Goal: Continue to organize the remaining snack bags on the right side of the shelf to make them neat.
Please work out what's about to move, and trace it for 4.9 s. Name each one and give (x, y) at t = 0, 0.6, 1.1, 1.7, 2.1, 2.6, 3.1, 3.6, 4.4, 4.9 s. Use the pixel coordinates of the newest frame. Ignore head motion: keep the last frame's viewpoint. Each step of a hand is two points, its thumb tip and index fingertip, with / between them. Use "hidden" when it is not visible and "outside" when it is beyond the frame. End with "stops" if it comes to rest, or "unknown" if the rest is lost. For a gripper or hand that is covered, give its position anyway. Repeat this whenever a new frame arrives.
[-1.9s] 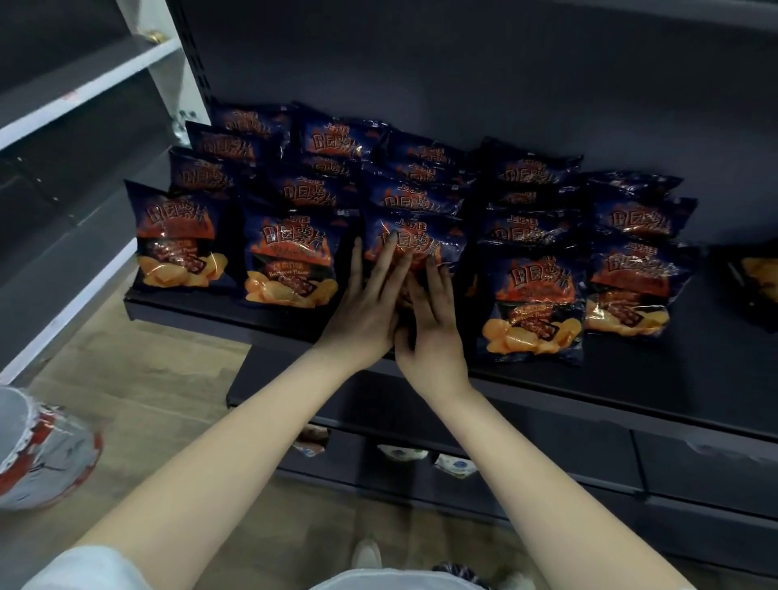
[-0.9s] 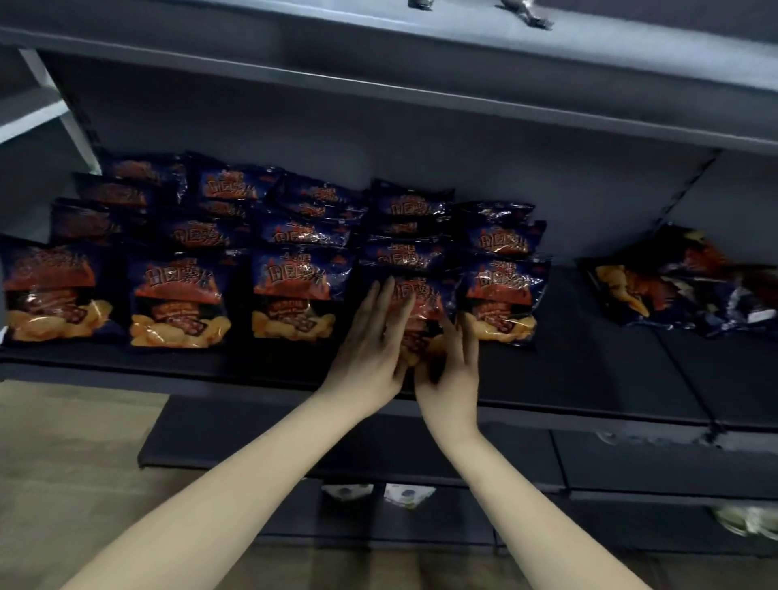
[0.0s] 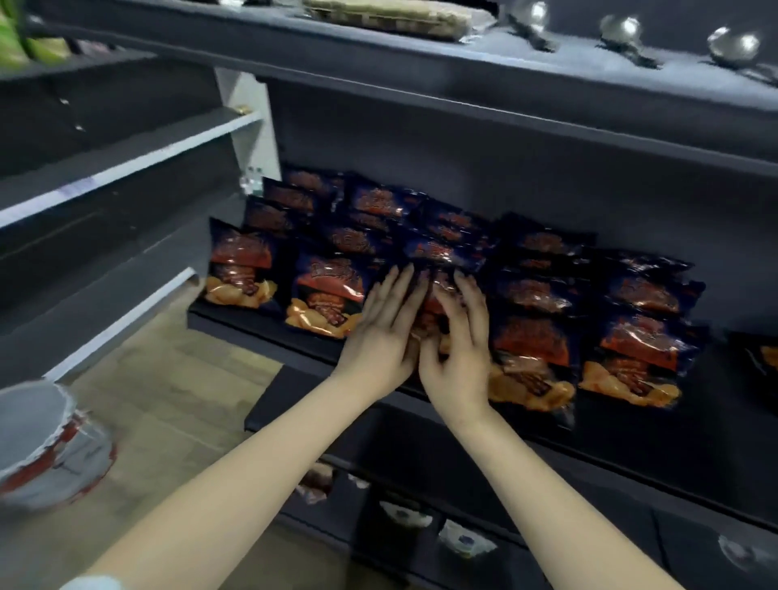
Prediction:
left hand: (418, 332)/(420, 278) (322, 318)/(309, 267) (320, 317)/(310, 263) (503, 316)/(528, 257) outside outside outside outside outside outside
right hand: (436, 329)/(437, 281) (319, 339)/(326, 287) (322, 340)/(327, 287) (560, 345)/(579, 288) outside outside outside outside outside outside

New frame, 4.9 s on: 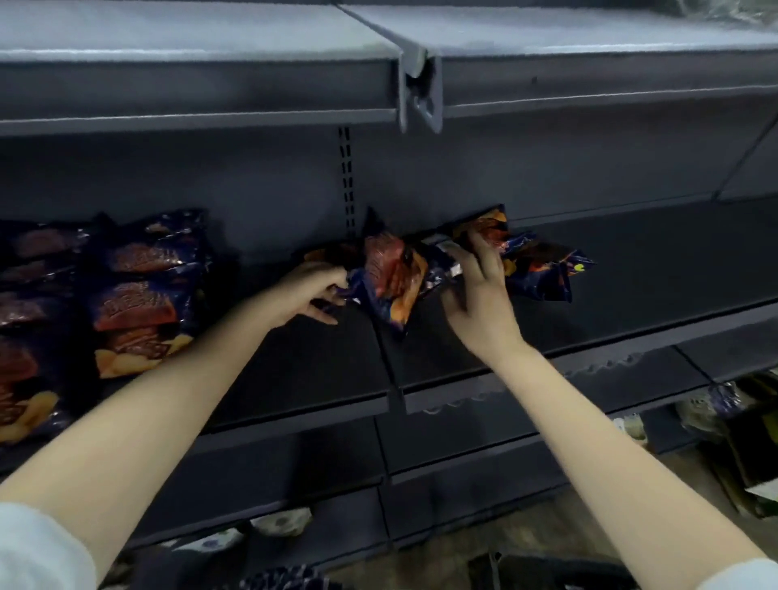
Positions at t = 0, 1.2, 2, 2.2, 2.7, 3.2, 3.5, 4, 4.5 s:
blue and orange chip bag: (387, 275) (291, 282) (260, 251) stops
blue and orange chip bag: (326, 258) (326, 258) (326, 258) (326, 258) (326, 258) (392, 267) (383, 256) (255, 295) (165, 343)
left hand: (352, 283)/(352, 283) (256, 345)/(240, 299) (291, 344)/(288, 313) (289, 347)/(287, 316) (335, 302)/(329, 271) (397, 305)/(373, 278) (361, 291)/(342, 267) (237, 278)/(230, 272) (105, 352)/(30, 299)
right hand: (447, 288)/(448, 247) (292, 286)/(299, 271) (276, 249)/(294, 231) (280, 249)/(302, 232) (409, 246)/(407, 218) (400, 293)/(419, 263) (410, 285)/(429, 242) (287, 260)/(293, 208) (173, 359)/(183, 322)

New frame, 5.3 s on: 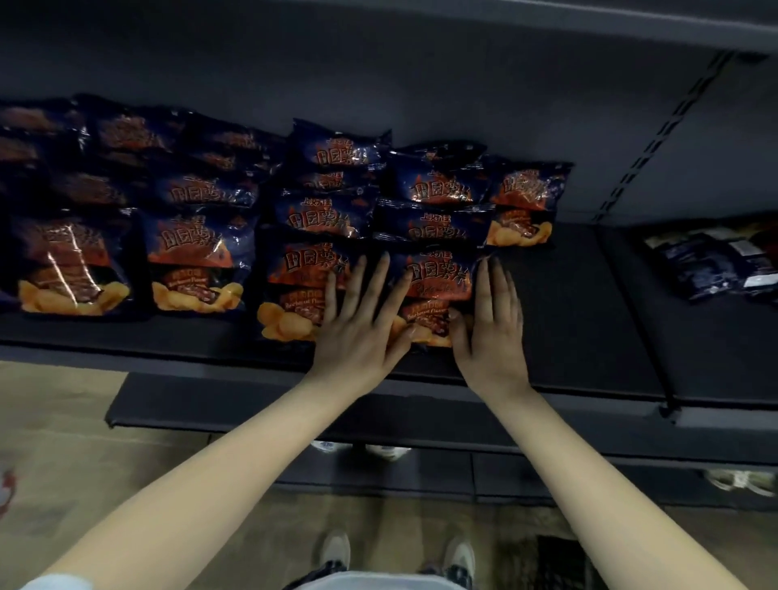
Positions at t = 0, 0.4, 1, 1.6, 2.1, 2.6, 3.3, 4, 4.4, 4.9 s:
blue and orange chip bag: outside outside outside outside outside outside outside (640, 264) (555, 228) (566, 304)
left hand: (415, 324)/(401, 270) (415, 324)/(404, 269) (413, 324)/(402, 269) (605, 322)/(602, 270) (761, 321)/outside outside outside (685, 377)/(744, 277) (595, 264)/(590, 196) (603, 304)/(604, 239)
right hand: (451, 308)/(483, 259) (454, 307)/(485, 264) (453, 309)/(483, 262) (675, 312)/(683, 270) outside outside outside (712, 275)/(695, 252) (735, 236)/(693, 223) (625, 328)/(617, 295)

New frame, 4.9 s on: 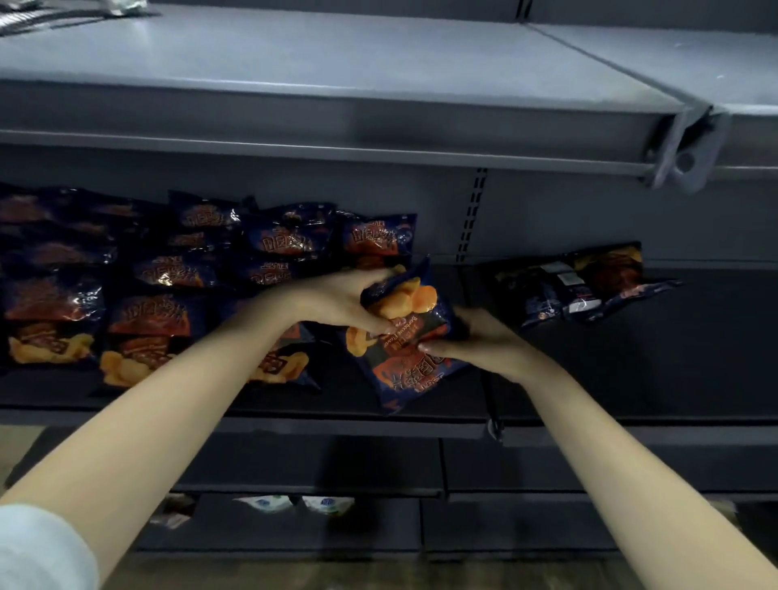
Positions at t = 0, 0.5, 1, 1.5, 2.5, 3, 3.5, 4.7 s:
blue and orange chip bag: (404, 336) (422, 323) (418, 272) (386, 279) (381, 265) stops
blue and orange chip bag: (614, 275) (614, 275) (614, 275) (614, 275) (614, 275) (627, 267) (677, 273) (399, 277)
left hand: (392, 332)/(406, 275) (401, 323)/(400, 308) (401, 295)/(380, 264) (400, 366)/(400, 343) (497, 361)/(499, 333) (624, 321)/(628, 257) (674, 284)/(670, 249) (403, 280)/(410, 275)
right hand: (422, 352)/(416, 323) (414, 283)/(412, 246) (421, 301)/(428, 284) (397, 298)/(412, 288) (554, 325)/(590, 301) (710, 334)/(738, 308) (759, 312)/(764, 288) (417, 348)/(398, 304)

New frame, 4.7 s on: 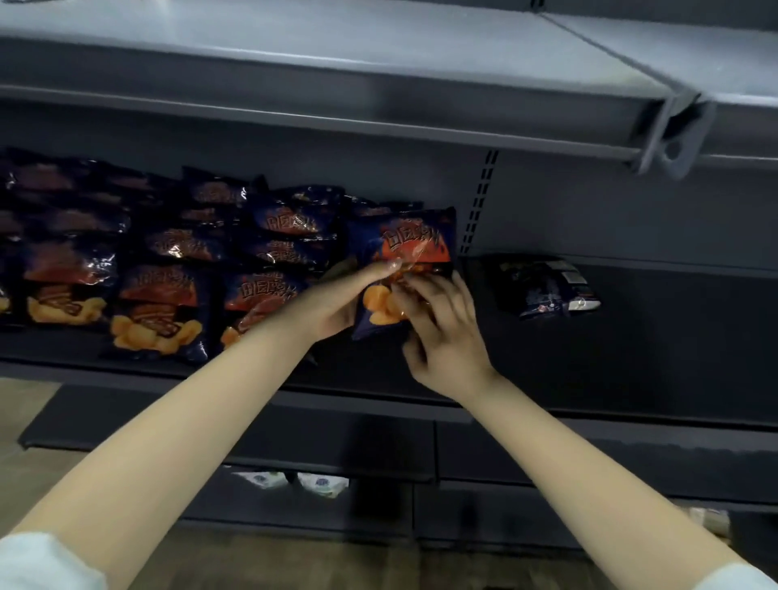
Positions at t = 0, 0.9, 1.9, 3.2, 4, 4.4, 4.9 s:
blue and orange chip bag: (399, 262) (401, 294) (374, 266) stops
blue and orange chip bag: (547, 287) (547, 287) (548, 284) (494, 308) (393, 339) (397, 326) (390, 322)
left hand: (400, 263)/(408, 259) (363, 328)/(377, 288) (478, 335)/(478, 314) (487, 298)/(482, 289) (389, 340)/(379, 317) (366, 345)/(318, 280) (346, 375)/(352, 306)
right hand: (411, 331)/(395, 286) (406, 317)/(419, 300) (524, 300)/(553, 273) (538, 314)/(510, 308) (437, 285)/(430, 277) (392, 351)/(404, 319) (383, 343)/(425, 306)

